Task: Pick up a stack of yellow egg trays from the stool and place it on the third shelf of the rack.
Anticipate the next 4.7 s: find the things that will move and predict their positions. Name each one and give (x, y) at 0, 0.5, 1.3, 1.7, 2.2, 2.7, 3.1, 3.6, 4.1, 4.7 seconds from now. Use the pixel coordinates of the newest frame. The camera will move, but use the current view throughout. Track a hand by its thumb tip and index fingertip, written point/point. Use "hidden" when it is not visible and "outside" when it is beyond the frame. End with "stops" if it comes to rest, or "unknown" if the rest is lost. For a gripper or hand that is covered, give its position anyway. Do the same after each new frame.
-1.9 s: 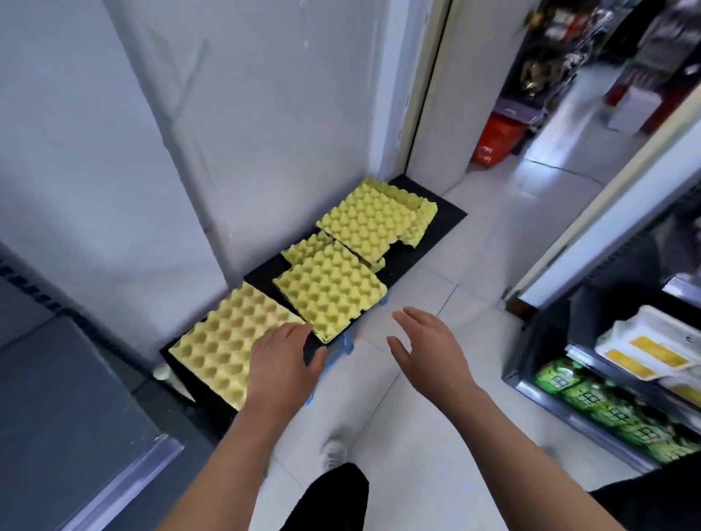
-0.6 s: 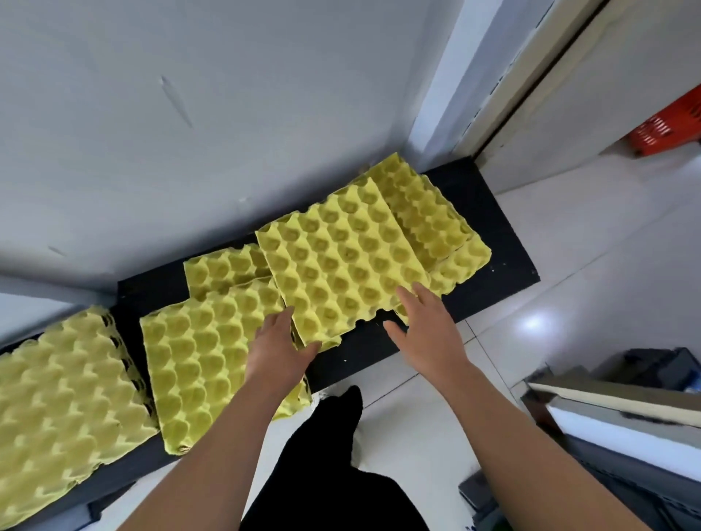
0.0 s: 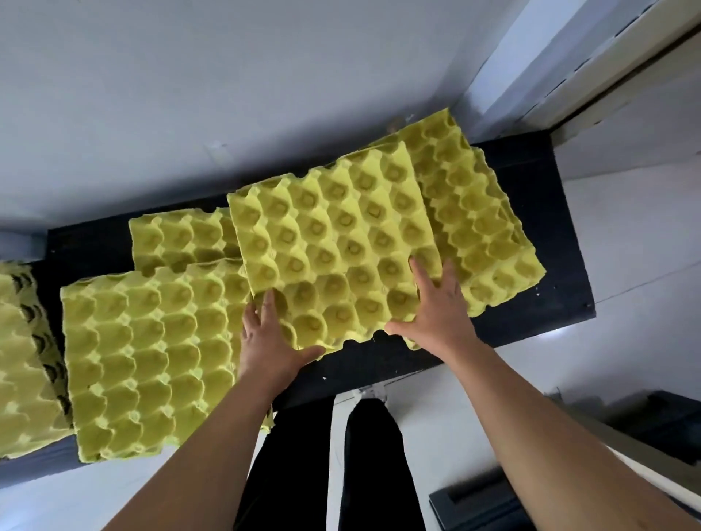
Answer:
yellow egg tray stack: (334, 246) (342, 232) outside hidden hidden hidden hidden hidden hidden hidden
left hand: (322, 349)/(263, 287) (336, 350)/(249, 272) unknown
right hand: (383, 321)/(415, 253) (401, 313)/(437, 230) outside unknown

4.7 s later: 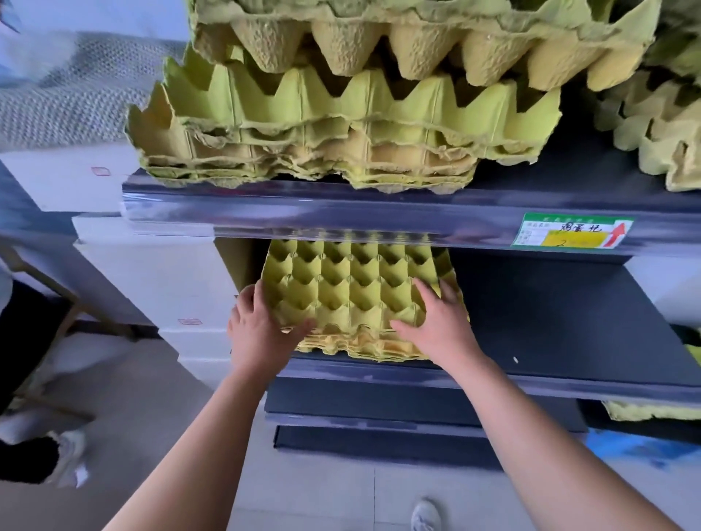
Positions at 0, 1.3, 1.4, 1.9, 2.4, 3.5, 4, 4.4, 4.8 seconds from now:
left hand: (314, 322)/(263, 283) outside outside outside outside outside outside outside outside
right hand: (389, 319)/(415, 275) outside outside outside outside outside outside outside outside

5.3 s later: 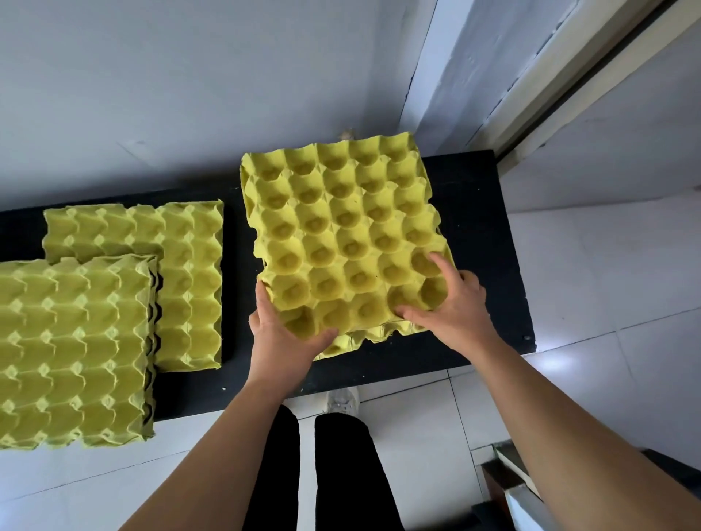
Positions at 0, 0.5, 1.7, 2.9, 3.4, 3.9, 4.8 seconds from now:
offset yellow egg tray stack: (344, 241) (288, 208) hidden outside outside outside outside
left hand: (337, 329)/(262, 276) (253, 366)/(118, 272) unknown
right hand: (394, 307)/(430, 250) (355, 313)/(406, 215) unknown

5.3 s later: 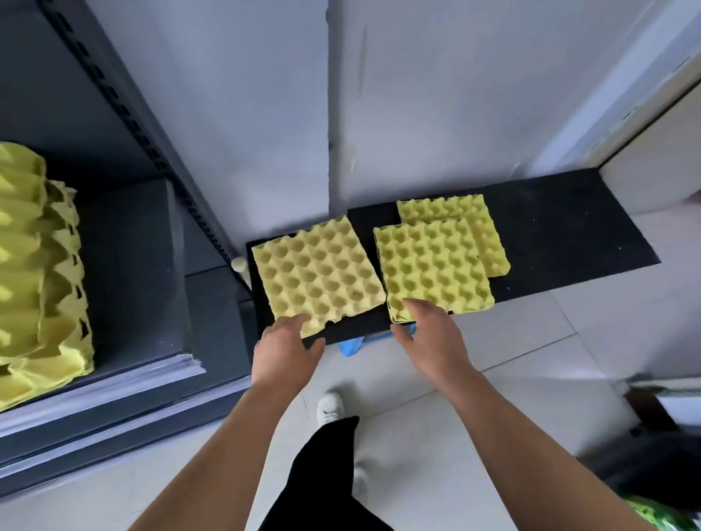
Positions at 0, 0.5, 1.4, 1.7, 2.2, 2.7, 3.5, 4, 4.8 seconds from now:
pale yellow egg tray stack: (318, 274) (318, 274) (317, 273) (321, 267) (327, 234) (209, 259) (1, 262) (34, 259) (11, 274)
left hand: (320, 335)/(304, 311) (321, 319)/(292, 296) (321, 320)/(273, 291) (320, 307)/(265, 280) (342, 317)/(247, 277) (212, 443)/(41, 428) outside outside (131, 446)/(123, 404)
right hand: (396, 320)/(405, 301) (371, 290)/(381, 265) (356, 292)/(367, 263) (362, 280)/(374, 249) (402, 276)/(415, 231) (307, 349)/(312, 278) outside outside (236, 417)/(253, 374)

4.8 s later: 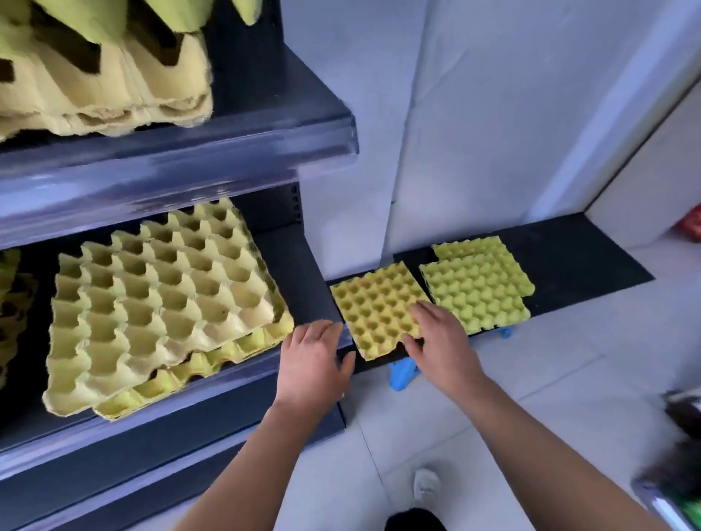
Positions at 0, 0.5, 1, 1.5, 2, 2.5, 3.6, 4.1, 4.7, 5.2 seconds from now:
golden yellow egg tray stack: (381, 309) (381, 309) (381, 309) (384, 303) (391, 293) (426, 272) (199, 278) (175, 280) (176, 272) (176, 272)
left hand: (347, 364)/(338, 338) (426, 326)/(408, 308) (395, 329)/(375, 320) (393, 344)/(358, 324) (395, 324)/(348, 309) (437, 316)/(387, 294) (183, 363)/(64, 339) (140, 346)/(69, 334) (212, 338)/(173, 313) (454, 316)/(433, 288)
right hand: (405, 347)/(412, 318) (476, 312)/(475, 294) (441, 305)/(441, 290) (421, 325)/(425, 300) (427, 309)/(428, 284) (475, 293)/(475, 263) (270, 306)/(286, 243) (226, 300)/(247, 244) (286, 294)/(293, 253) (502, 305)/(506, 283)

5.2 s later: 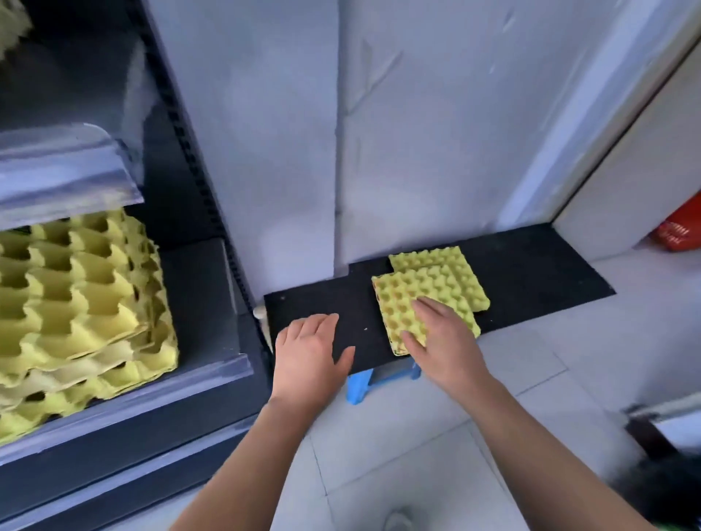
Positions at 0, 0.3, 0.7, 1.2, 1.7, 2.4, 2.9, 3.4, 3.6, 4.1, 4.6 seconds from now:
greenish yellow egg tray stack: (418, 301) (418, 301) (418, 301) (418, 301) (425, 301) (411, 237) (360, 230) (131, 300) (23, 340) outside outside
left hand: (350, 349)/(333, 317) (430, 326)/(414, 303) (434, 312)/(418, 298) (428, 335)/(396, 312) (430, 334)/(391, 308) (421, 274)/(365, 248) (393, 292)/(292, 269) (140, 418)/outside outside outside outside
right hand: (405, 337)/(414, 312) (482, 326)/(486, 305) (487, 305)/(490, 294) (466, 319)/(476, 299) (456, 326)/(468, 301) (453, 263)/(468, 229) (436, 266)/(442, 202) (231, 354)/(253, 245) (111, 403)/(156, 279) (6, 367)/(55, 261) (9, 361)/(61, 274)

